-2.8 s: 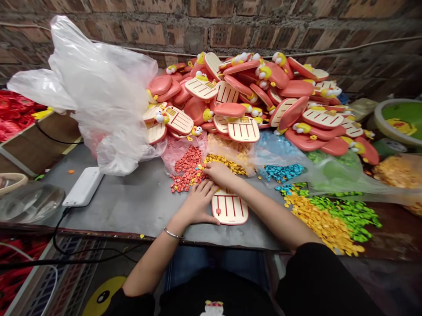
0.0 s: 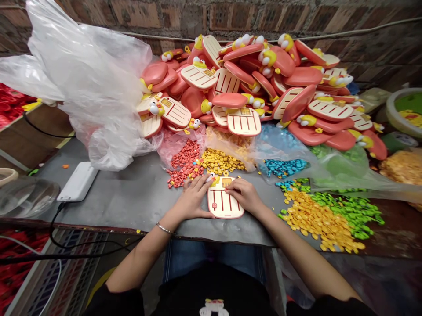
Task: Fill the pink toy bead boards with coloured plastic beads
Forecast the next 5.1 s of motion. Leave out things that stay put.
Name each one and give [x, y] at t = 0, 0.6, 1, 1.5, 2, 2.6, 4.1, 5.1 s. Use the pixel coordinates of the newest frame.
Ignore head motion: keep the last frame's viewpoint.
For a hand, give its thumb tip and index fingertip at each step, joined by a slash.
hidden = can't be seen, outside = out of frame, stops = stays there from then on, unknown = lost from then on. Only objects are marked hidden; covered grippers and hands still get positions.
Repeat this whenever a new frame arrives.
red plastic bead: [226, 189] [219, 192] [219, 191] [215, 196] [215, 205] [218, 207] stops
red plastic bead: hidden hidden hidden hidden hidden [193, 160] [217, 202] [219, 202]
right hand: [226, 189]/[226, 192] [218, 189]/[223, 194] [218, 188]/[223, 193] [212, 194]/[209, 189] [214, 205]/[208, 201] [193, 163]/[192, 167] [218, 202]/[216, 196] [201, 166]/[201, 168]

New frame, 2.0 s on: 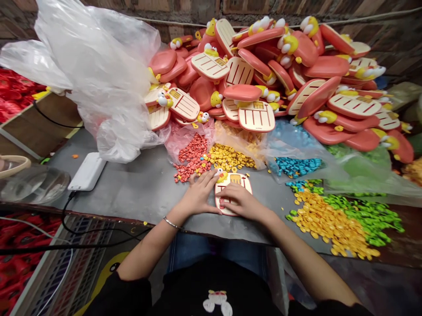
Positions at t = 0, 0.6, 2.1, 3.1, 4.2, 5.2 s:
red plastic bead: hidden [200, 155] [225, 198] stops
red plastic bead: hidden hidden hidden [206, 158] [249, 190] [226, 194]
left hand: [224, 213]/[221, 175] [225, 217]/[223, 177] [226, 217]/[226, 178] [225, 217]/[223, 179] [227, 216]/[226, 179] [227, 215]/[229, 186]
right hand: [221, 201]/[215, 198] [201, 158]/[199, 162] [226, 199]/[223, 193] [208, 161]/[208, 164] [250, 190]/[247, 194] [233, 167]/[232, 168]

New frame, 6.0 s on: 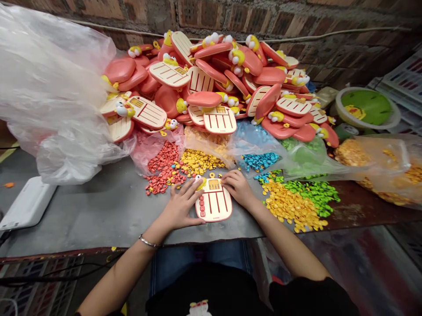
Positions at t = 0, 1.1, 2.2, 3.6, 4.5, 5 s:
yellow plastic bead: [222, 183] [214, 191] [209, 212] stops
yellow plastic bead: hidden hidden [220, 185] [221, 187] [209, 205] [209, 206]
right hand: [222, 183]/[220, 186] [214, 190]/[213, 192] [217, 186]/[217, 187] [221, 189]/[220, 192] [207, 209]/[206, 205] [212, 170]/[210, 173]

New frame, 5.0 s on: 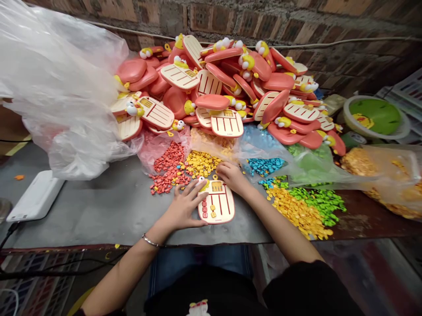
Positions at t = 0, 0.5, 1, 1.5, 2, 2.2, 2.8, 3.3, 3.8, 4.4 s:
yellow plastic bead: [217, 171] [226, 186] [214, 194] [212, 205] stops
yellow plastic bead: hidden hidden hidden [221, 170] [226, 180] [224, 185] [224, 193] [213, 199] stops
right hand: [217, 172]/[215, 175] [224, 185]/[225, 190] [215, 194]/[215, 194] [223, 173]/[218, 173] [227, 182]/[225, 180] [225, 185]/[226, 188] [225, 194]/[223, 188] [215, 198]/[214, 199] [262, 165]/[257, 163] [262, 167]/[259, 166]

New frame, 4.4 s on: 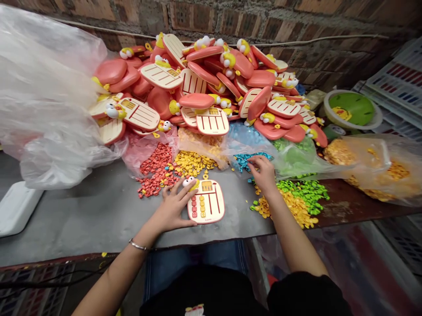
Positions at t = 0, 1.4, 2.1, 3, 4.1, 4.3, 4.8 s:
blue plastic bead: [249, 162] [210, 212] stops
blue plastic bead: hidden [249, 178] [209, 172] [213, 185] [210, 201] [211, 211] [209, 206]
right hand: [248, 163]/[245, 162] [250, 179]/[245, 180] [213, 177]/[205, 176] [214, 185]/[212, 187] [211, 200]/[208, 201] [211, 216]/[210, 217] [241, 171]/[237, 171]

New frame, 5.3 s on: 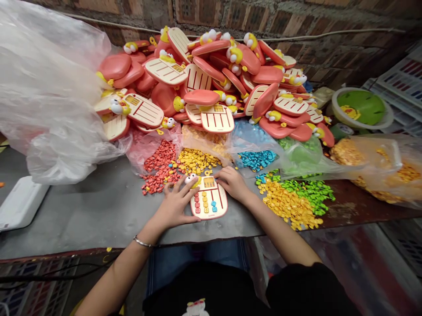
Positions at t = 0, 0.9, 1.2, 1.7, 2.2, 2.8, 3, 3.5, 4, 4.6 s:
blue plastic bead: [216, 178] [213, 199] stops
blue plastic bead: hidden hidden [248, 161] [216, 180] [211, 192] stops
green plastic bead: hidden hidden hidden hidden hidden hidden hidden [254, 181] [228, 180] [216, 190]
right hand: [215, 179]/[212, 180] [245, 166]/[241, 164] [248, 164]/[243, 161] [215, 180]/[214, 184] [213, 191]/[208, 188] [243, 169]/[239, 166] [259, 171]/[256, 166] [254, 181]/[249, 183] [230, 181]/[227, 181] [216, 191]/[213, 192]

